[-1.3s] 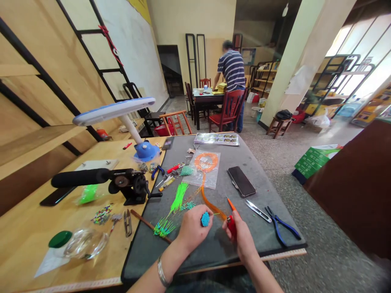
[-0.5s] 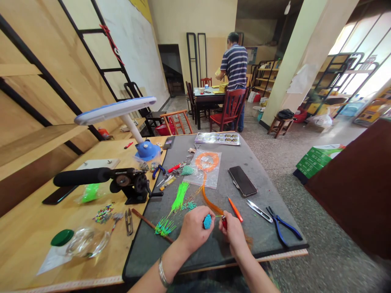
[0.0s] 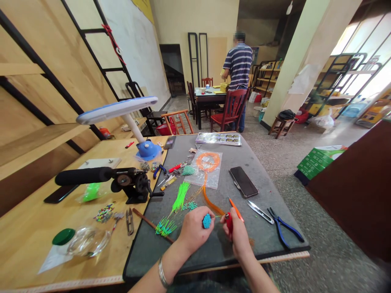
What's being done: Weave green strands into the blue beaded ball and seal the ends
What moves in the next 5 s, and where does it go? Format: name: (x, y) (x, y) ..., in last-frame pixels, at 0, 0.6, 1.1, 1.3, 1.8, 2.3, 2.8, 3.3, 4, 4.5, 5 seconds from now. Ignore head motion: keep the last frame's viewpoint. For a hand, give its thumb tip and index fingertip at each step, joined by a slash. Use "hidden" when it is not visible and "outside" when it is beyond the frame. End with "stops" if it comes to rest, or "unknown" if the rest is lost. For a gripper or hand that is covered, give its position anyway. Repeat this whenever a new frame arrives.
blue beaded ball with green strand: (207, 221) (206, 221) (203, 220) (201, 218) (200, 215) (204, 212) (208, 214) (207, 212) stops
red lighter: (229, 222) (231, 220) (249, 217) (257, 222) (258, 231) stops
right hand: (231, 208)/(221, 223) (220, 215)/(221, 221) (239, 214)/(242, 208) (255, 221)/(256, 218) (214, 215)/(213, 215) (215, 212)/(218, 218) (213, 212)/(214, 216) (214, 213)/(217, 218) (212, 220)/(215, 213) stops

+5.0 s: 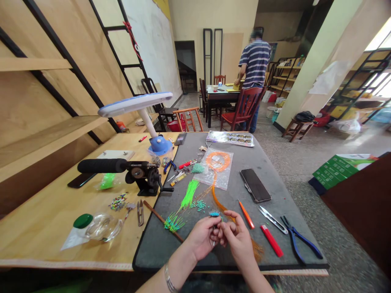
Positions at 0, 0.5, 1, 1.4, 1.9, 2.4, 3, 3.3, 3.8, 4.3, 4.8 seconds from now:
right hand: (222, 222)/(225, 214) (222, 222)/(225, 215) (224, 221)/(227, 214) (225, 219)/(227, 213) (225, 219)/(225, 212) (227, 218)/(226, 212) (225, 220)/(225, 223) (225, 219)/(227, 225) (224, 220)/(229, 227) (229, 217)/(227, 221) (231, 217)/(227, 219)

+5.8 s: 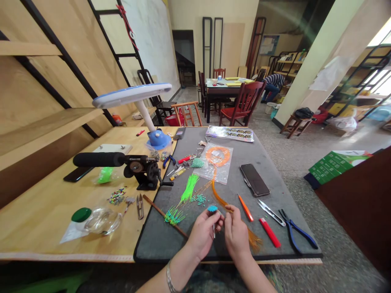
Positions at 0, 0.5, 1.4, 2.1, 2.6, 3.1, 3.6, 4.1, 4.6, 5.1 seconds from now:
blue beaded ball with green strand: (212, 209) (211, 209) (213, 210) (213, 211) (213, 211) (214, 212) (210, 215) (205, 208) (203, 209) (200, 197)
left hand: (221, 212)/(219, 214) (220, 212)/(218, 214) (221, 213)/(218, 217) (221, 214)/(218, 218) (222, 214)/(216, 219) (223, 215)/(216, 221) (223, 217)/(219, 219) (217, 210)/(216, 208) (217, 212)/(217, 211) (214, 197)/(210, 202)
right hand: (228, 214)/(225, 208) (224, 218)/(225, 228) (224, 219)/(226, 229) (224, 219)/(227, 230) (223, 219)/(227, 229) (224, 217)/(227, 228) (223, 217)/(225, 228) (215, 221)/(219, 229) (220, 216)/(222, 224) (214, 206)/(214, 212)

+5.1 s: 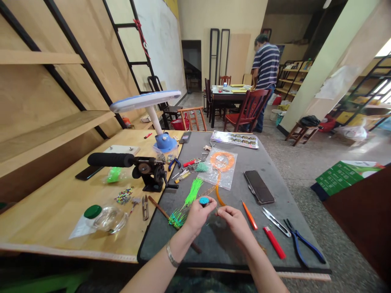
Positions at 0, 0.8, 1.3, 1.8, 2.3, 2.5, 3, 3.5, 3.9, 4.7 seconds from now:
blue beaded ball with green strand: (204, 201) (204, 186) (207, 204) (204, 210) (201, 207) (201, 209) (205, 211) (205, 213) (203, 210) (211, 219)
left hand: (218, 202)/(214, 207) (217, 186)/(212, 191) (218, 206)/(218, 209) (206, 212)/(208, 212) (208, 209)/(209, 211) (214, 213)/(213, 214) (217, 217)/(217, 218) (220, 219)/(219, 220) (219, 215)/(219, 216) (224, 224)/(224, 225)
right hand: (218, 211)/(217, 217) (220, 208)/(218, 214) (216, 210)/(218, 216) (221, 222)/(222, 230) (220, 222)/(222, 229) (217, 222)/(217, 228) (217, 222)/(219, 227) (220, 219)/(219, 224) (222, 218)/(222, 219) (230, 214)/(230, 219)

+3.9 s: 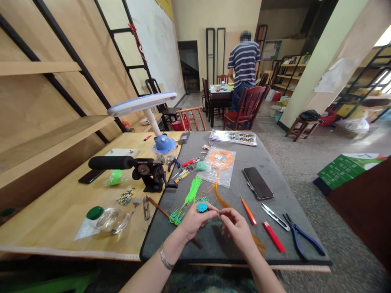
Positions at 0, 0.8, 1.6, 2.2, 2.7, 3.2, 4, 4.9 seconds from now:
blue beaded ball with green strand: (202, 208) (211, 216) (211, 213) (211, 213) (210, 213) (205, 202) (211, 208) (208, 212)
left hand: (217, 212)/(218, 213) (223, 220)/(223, 221) (222, 217)/(221, 220) (223, 219)/(222, 221) (223, 219)/(221, 218) (218, 208)/(215, 209) (224, 214)/(224, 209) (219, 216)/(221, 217)
right hand: (220, 215)/(221, 215) (228, 210)/(228, 215) (222, 219)/(226, 226) (222, 217)/(225, 224) (221, 217)/(224, 222) (226, 219)/(228, 223) (227, 210)/(227, 208) (224, 219)/(224, 224)

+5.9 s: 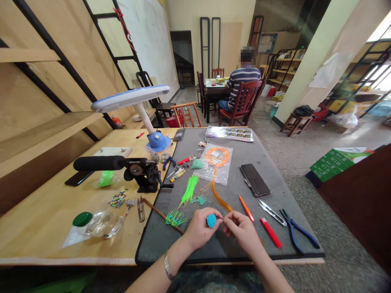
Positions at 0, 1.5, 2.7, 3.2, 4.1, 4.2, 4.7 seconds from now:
blue beaded ball with green strand: (211, 221) (202, 210) (209, 212) (210, 215) (214, 214) (215, 215) (210, 210)
orange pen-shaped tool: (246, 208) (245, 204) (229, 223) stops
left hand: (221, 220)/(223, 221) (214, 210)/(212, 215) (219, 211)/(218, 214) (218, 213)/(218, 216) (216, 215)/(219, 214) (217, 216)/(220, 215) (219, 210)/(218, 214)
right hand: (222, 218)/(225, 225) (246, 204)/(248, 208) (226, 220)/(221, 216) (228, 222)/(220, 217) (227, 221)/(220, 215) (227, 220)/(220, 215) (227, 218)/(224, 222)

